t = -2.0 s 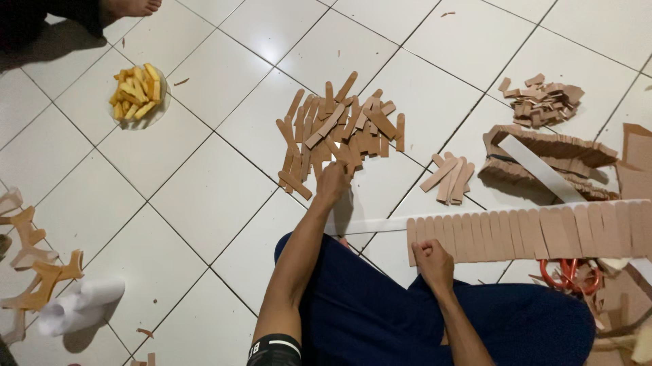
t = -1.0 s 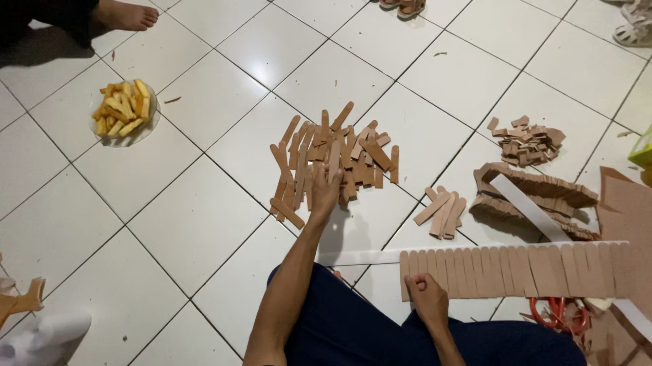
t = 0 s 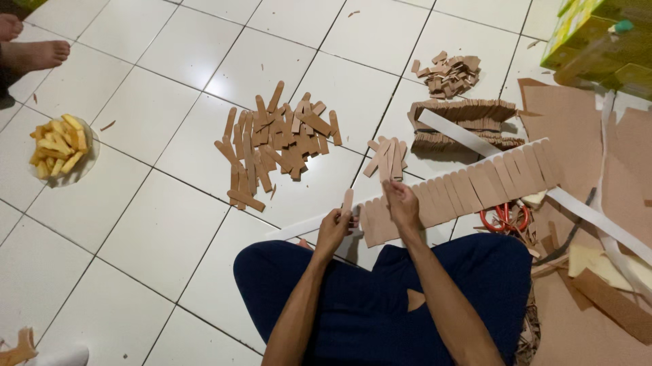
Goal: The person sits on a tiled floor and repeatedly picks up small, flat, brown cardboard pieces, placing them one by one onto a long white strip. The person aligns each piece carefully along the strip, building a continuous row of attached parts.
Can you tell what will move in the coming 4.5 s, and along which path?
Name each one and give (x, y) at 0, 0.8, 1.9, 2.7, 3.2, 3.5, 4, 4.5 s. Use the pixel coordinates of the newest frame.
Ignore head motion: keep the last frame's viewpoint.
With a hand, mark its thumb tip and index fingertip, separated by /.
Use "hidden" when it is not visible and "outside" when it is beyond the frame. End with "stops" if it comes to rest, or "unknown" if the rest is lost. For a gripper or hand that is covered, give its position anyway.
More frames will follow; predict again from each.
light brown cardboard piece: (346, 205) (398, 212) (356, 229) (360, 227) (362, 222) stops
rounded brown cardboard piece: hidden hidden hidden hidden hidden (246, 152) (246, 152) (238, 136)
left hand: (348, 212)/(351, 215) (350, 212)/(351, 201) (342, 226)/(344, 216) (347, 225)/(351, 207) (352, 220)/(351, 199) (298, 194)/(296, 182) (258, 160)/(246, 158) (234, 148)/(232, 146)
right hand: (388, 185)/(390, 186) (389, 214)/(391, 211) (361, 227)/(364, 225) (359, 224)/(363, 224) (360, 225)/(367, 225) (360, 225)/(367, 225) (350, 215)/(357, 216) (352, 214)/(359, 215)

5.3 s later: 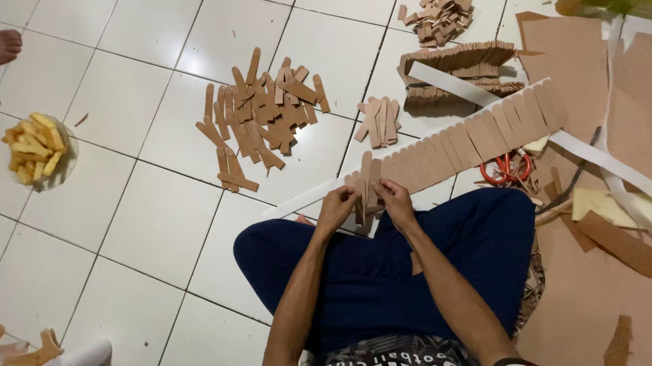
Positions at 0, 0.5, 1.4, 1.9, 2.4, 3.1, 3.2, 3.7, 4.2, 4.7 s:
long white strip with a row of cardboard pieces: (458, 144) (458, 144) (458, 144) (454, 149) (457, 150) (481, 146) stops
rounded brown cardboard piece: (365, 175) (341, 162) (376, 183) hidden hidden (405, 173) (408, 174) (386, 182) (379, 184) (380, 184)
pale rounded cardboard piece: (375, 181) (376, 146) (373, 141) stops
left hand: (358, 193)/(359, 194) (344, 183)/(343, 181) (366, 201)/(366, 201) (353, 184)/(349, 175) (363, 173)/(360, 166) (364, 195)/(368, 177) (367, 194)/(368, 176) (372, 191)/(371, 170) (367, 187)/(369, 171) (367, 186)/(369, 170)
right hand: (374, 183)/(369, 183) (375, 148)/(377, 142) (368, 189)/(369, 191) (472, 112)/(479, 109) (511, 114)/(521, 101) (409, 177)/(411, 175) (408, 180)/(408, 177) (392, 183)/(393, 179) (386, 183)/(388, 180) (385, 183)/(388, 180)

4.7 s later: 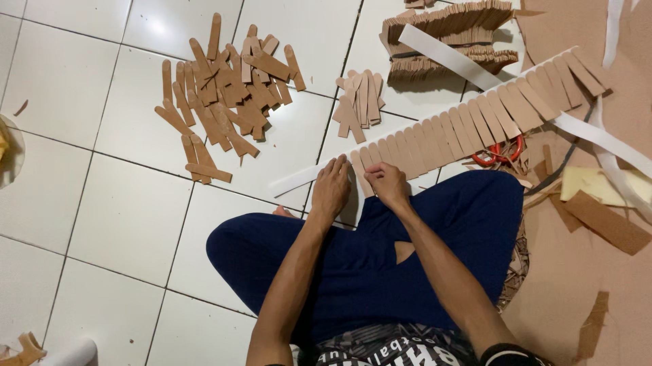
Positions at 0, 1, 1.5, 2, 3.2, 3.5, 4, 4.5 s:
rounded brown cardboard piece: (209, 172) (209, 172) (209, 172) (214, 161) (373, 160) (375, 165) (353, 181) (353, 179)
rounded brown cardboard piece: hidden hidden hidden hidden (307, 133) (289, 130) stops
left hand: (345, 179)/(347, 162) (351, 179)/(355, 154) (230, 164)/(220, 154) (177, 141)/(170, 162) (303, 152)/(279, 137) (319, 175)/(317, 163) (330, 176)/(336, 166) (329, 176)/(336, 167)
right hand: (366, 175)/(369, 171) (365, 172)/(371, 172) (358, 173)/(364, 172) (349, 167)/(358, 165) (366, 171)/(375, 174) (371, 169)/(377, 161) (357, 187)/(360, 183) (357, 183)/(359, 180)

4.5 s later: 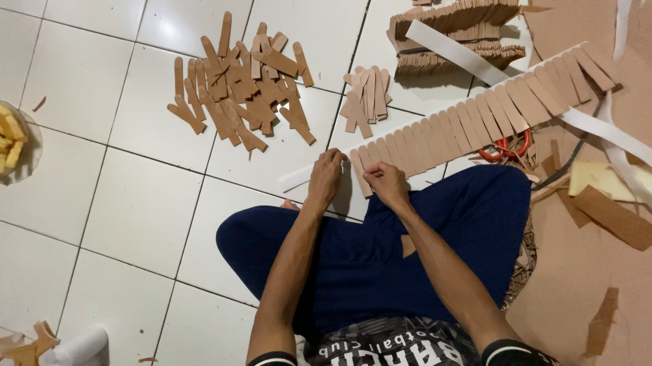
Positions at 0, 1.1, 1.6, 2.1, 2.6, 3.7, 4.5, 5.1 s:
rounded brown cardboard piece: (297, 125) (297, 125) (297, 125) (297, 125) (292, 116) (389, 154) (362, 177) (353, 180)
left hand: (338, 168)/(344, 158) (340, 168)/(345, 151) (342, 168)/(351, 152) (349, 172)/(354, 151) (309, 114)/(287, 108) (330, 150)/(314, 134) (335, 172)/(337, 158) (333, 177)/(338, 167)
right hand: (365, 175)/(367, 171) (365, 169)/(369, 167) (365, 169)/(370, 169) (366, 169)/(370, 168) (366, 169)/(372, 169) (389, 155)/(391, 148) (368, 179)/(370, 176) (357, 180)/(360, 177)

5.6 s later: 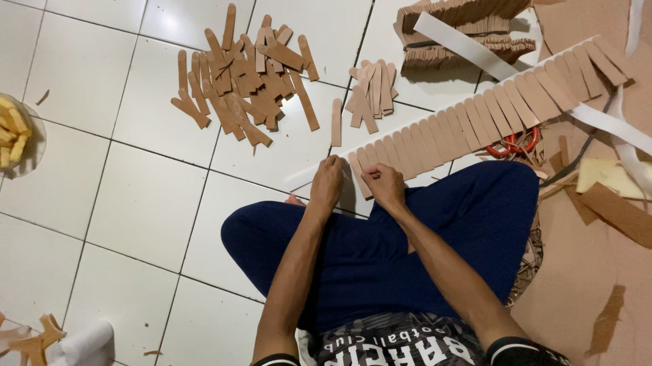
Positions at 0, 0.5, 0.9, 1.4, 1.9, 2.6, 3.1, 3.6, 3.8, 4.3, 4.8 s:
pale rounded cardboard piece: (336, 122) (336, 122) (338, 119) (385, 139) (385, 139) (385, 139) (385, 139) (385, 139) (381, 140) (384, 88) (375, 85)
light brown cardboard piece: hidden hidden hidden (396, 149) (386, 164) (349, 176) (351, 175) (357, 172) (352, 175) stops
left hand: (337, 172)/(344, 162) (342, 175)/(353, 158) (344, 138)/(336, 132) (352, 175)/(347, 160) (338, 163)/(339, 153) (331, 181)/(335, 167) (331, 182)/(335, 169) (340, 180)/(344, 157) (338, 173)/(342, 159) (333, 167)/(333, 158) (333, 165)/(332, 156)
right hand: (362, 174)/(367, 172) (363, 173)/(368, 173) (365, 173)/(372, 176) (386, 157)/(383, 163) (380, 166)/(382, 159) (353, 177)/(355, 173) (355, 177)/(358, 174) (361, 165)/(368, 166) (389, 146)/(394, 131) (387, 97)/(396, 93) (381, 111)/(386, 107)

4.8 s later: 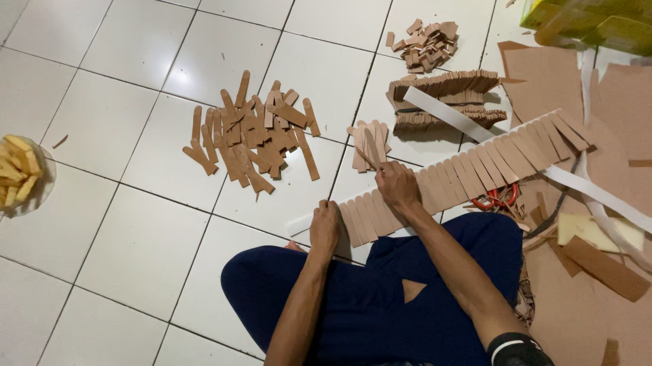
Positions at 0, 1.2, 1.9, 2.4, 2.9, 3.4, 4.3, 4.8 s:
long white strip with a row of cardboard pieces: (456, 177) (468, 182) (530, 155) (496, 158) (499, 167) stops
dark brown cardboard piece: (309, 159) (309, 159) (309, 159) (314, 154) (425, 201) (378, 211) stops
left hand: (333, 217)/(332, 209) (346, 216)/(346, 205) (369, 193)/(368, 174) (323, 161)/(315, 160) (372, 218)/(373, 196) (369, 218)/(369, 197) stops
right hand: (378, 170)/(382, 166) (503, 160)/(502, 135) (488, 155)/(491, 140) (379, 200)/(383, 191) (429, 192)/(428, 187) (387, 213)/(389, 210) stops

